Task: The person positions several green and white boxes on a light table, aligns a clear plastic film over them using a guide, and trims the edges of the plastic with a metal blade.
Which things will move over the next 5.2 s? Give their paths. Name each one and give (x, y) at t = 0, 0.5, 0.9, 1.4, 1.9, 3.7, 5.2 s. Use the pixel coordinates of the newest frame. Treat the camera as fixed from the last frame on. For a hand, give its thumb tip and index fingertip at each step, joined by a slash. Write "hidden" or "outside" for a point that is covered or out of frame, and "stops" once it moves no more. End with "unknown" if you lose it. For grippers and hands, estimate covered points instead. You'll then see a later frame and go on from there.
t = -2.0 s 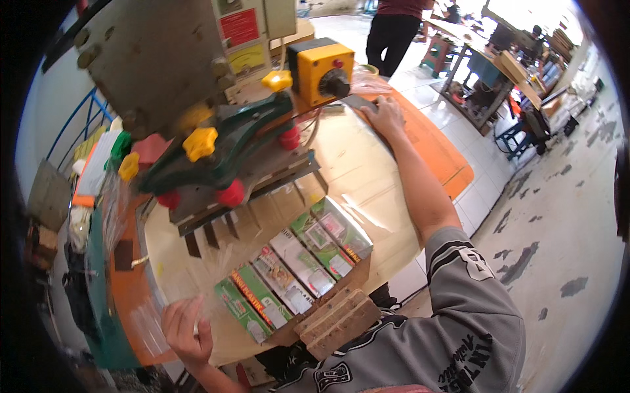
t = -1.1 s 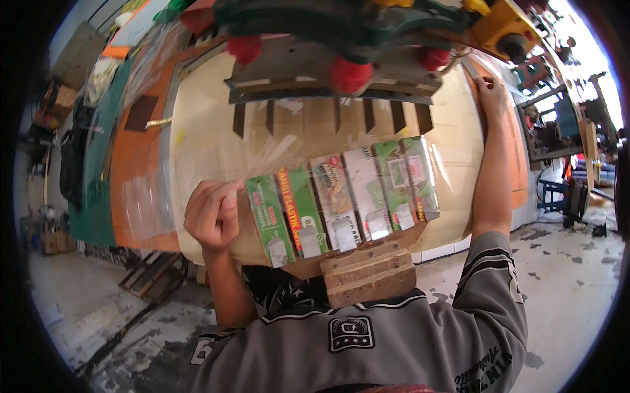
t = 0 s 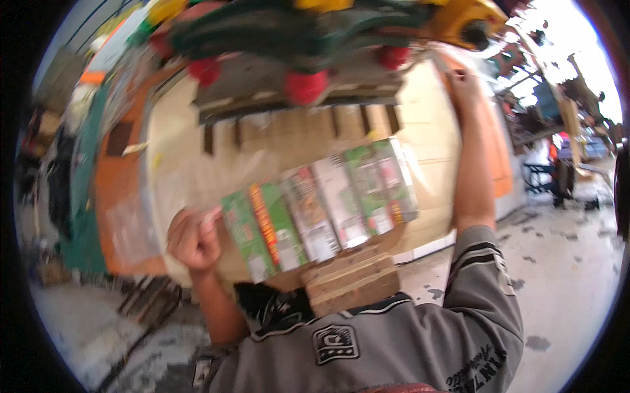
left hand: (204, 216)/(213, 210) (195, 221)/(204, 215) (192, 221)/(202, 213) (196, 219)/(204, 215) (194, 221)/(203, 216) (191, 222)/(201, 216) (210, 220)/(215, 216)

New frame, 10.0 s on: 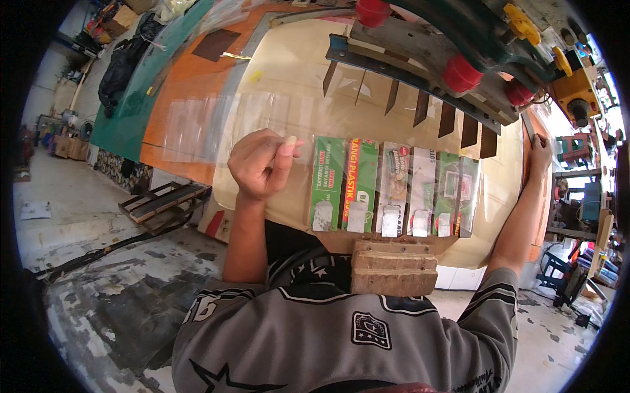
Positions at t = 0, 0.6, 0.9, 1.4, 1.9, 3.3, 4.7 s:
left hand: (290, 137)/(294, 143) (310, 141)/(311, 138) (320, 152)/(304, 153) (326, 170)/(304, 167) (311, 178)/(307, 169) (316, 167)/(304, 167) (308, 185)/(299, 180)

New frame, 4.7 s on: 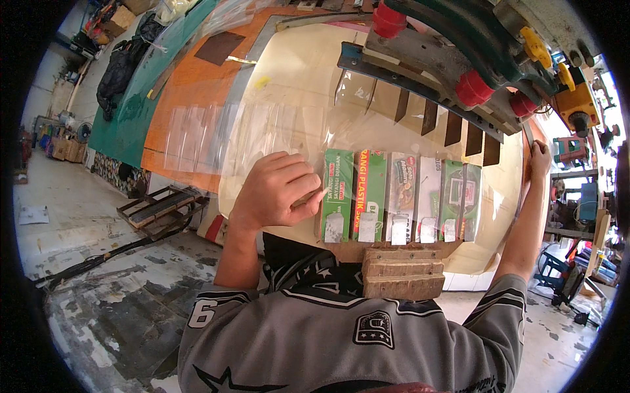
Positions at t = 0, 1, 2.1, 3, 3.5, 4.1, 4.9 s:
left hand: (316, 193)/(308, 189) (300, 179)/(303, 163) (333, 223)/(342, 183) (324, 227)/(331, 185) (322, 207)/(329, 168) (310, 181)/(313, 150) (301, 191)/(331, 168)
right hand: (535, 142)/(535, 140) (548, 163)/(548, 156) (421, 247)/(426, 218) (415, 247)/(419, 201) (413, 290)/(416, 263) (413, 287)/(395, 269) (409, 287)/(397, 267)

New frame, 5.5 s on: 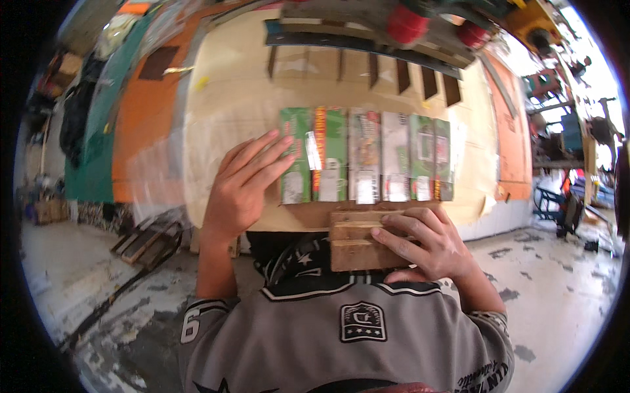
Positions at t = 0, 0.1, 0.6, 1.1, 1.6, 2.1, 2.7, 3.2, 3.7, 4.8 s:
right hand: (385, 277)/(379, 229) (404, 258)/(410, 215) (449, 156)/(454, 175) (445, 154)/(449, 171) (449, 147)/(457, 165) (451, 145)/(460, 159) (452, 146)/(461, 161) (450, 153)/(458, 166) (450, 150)/(457, 164) (455, 155)/(460, 158)

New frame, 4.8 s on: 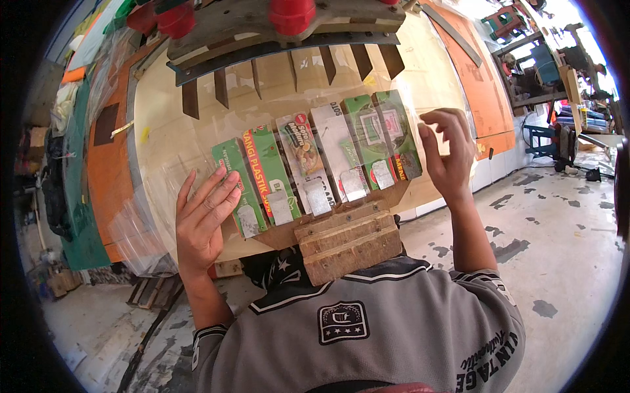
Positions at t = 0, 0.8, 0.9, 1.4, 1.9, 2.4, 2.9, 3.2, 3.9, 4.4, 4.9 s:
clear plastic film sheet: (244, 172) (244, 172) (243, 172) (244, 172) (244, 172) (243, 172) (243, 172) (242, 172) (242, 173) (242, 175) (231, 181)
left hand: (218, 207)/(238, 190) (220, 208)/(238, 193) (220, 208)/(238, 194) (214, 209)/(235, 191) (216, 210)/(236, 187) (214, 208)/(236, 188) (216, 210)/(237, 191) (216, 211)/(237, 194) (215, 210)/(233, 183) (215, 214)/(234, 190) (226, 215)/(220, 174)
right hand: (416, 127)/(422, 128) (392, 195)/(386, 156) (394, 195)/(388, 158) (410, 171)/(399, 134) (410, 176)/(404, 146) (376, 183)/(368, 140) (356, 205)/(341, 154) (362, 221)/(342, 157) (363, 212)/(345, 147) (365, 219)/(349, 155) (347, 226)/(322, 158)

